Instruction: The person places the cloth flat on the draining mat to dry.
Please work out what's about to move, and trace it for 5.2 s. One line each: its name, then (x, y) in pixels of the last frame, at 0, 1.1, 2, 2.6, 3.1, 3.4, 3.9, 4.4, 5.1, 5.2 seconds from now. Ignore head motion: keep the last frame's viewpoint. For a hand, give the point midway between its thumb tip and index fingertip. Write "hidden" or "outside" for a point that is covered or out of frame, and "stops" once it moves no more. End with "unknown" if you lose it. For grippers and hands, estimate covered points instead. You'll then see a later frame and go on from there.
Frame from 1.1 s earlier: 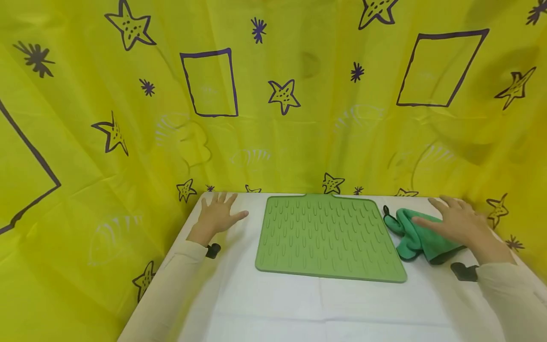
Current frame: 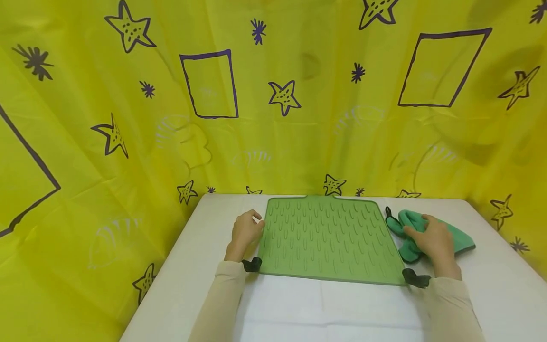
green cloth with black trim: (425, 235) (400, 220) (347, 220) (330, 215) (323, 226) (323, 224) (322, 224) (322, 223) (323, 214) (324, 214)
left hand: (266, 221) (269, 229) (266, 229) (266, 229) (266, 230) (266, 229) (286, 227) (312, 250) (296, 227) (295, 227)
right hand: (420, 221) (417, 203) (366, 199) (355, 203) (336, 222) (330, 229) (330, 238) (333, 245) (358, 230) (363, 229)

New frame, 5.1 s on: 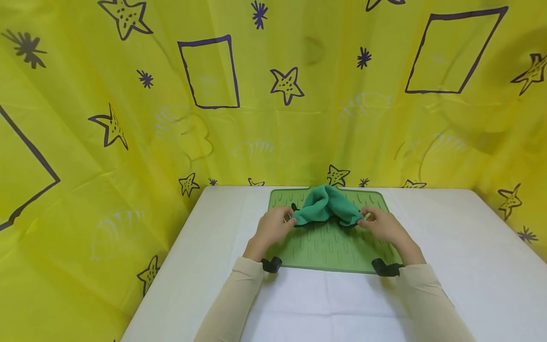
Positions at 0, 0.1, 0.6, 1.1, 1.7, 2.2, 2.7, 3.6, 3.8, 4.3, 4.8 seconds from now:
green cloth with black trim: (327, 206) (328, 206) (333, 214) (334, 216) (337, 228) (336, 229) (338, 231) stops
left hand: (300, 220) (299, 219) (290, 215) (291, 221) (297, 238) (303, 234) (299, 234) (298, 234) (293, 227) (292, 215) (299, 217)
right hand: (362, 222) (368, 221) (387, 219) (389, 210) (389, 218) (386, 231) (390, 232) (389, 235) (391, 229) (389, 213) (376, 216)

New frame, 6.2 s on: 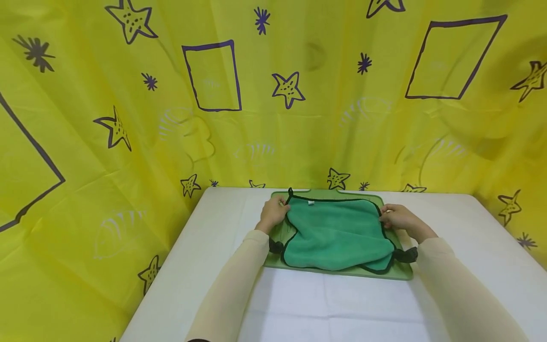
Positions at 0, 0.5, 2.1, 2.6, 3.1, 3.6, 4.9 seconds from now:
left hand: (292, 207) (293, 206) (294, 197) (293, 203) (294, 229) (290, 244) (296, 251)
right hand: (384, 219) (380, 212) (373, 204) (376, 221) (380, 233) (387, 248) (396, 253)

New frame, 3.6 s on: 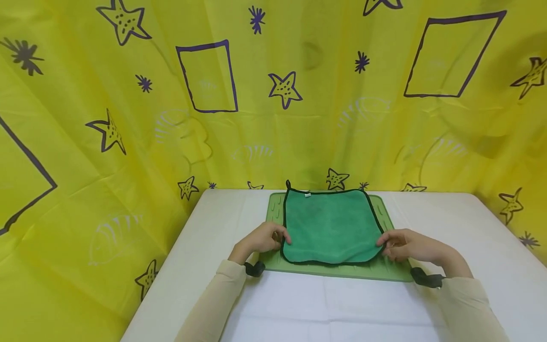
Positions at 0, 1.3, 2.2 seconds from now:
right hand: (387, 249) (396, 254) (396, 258)

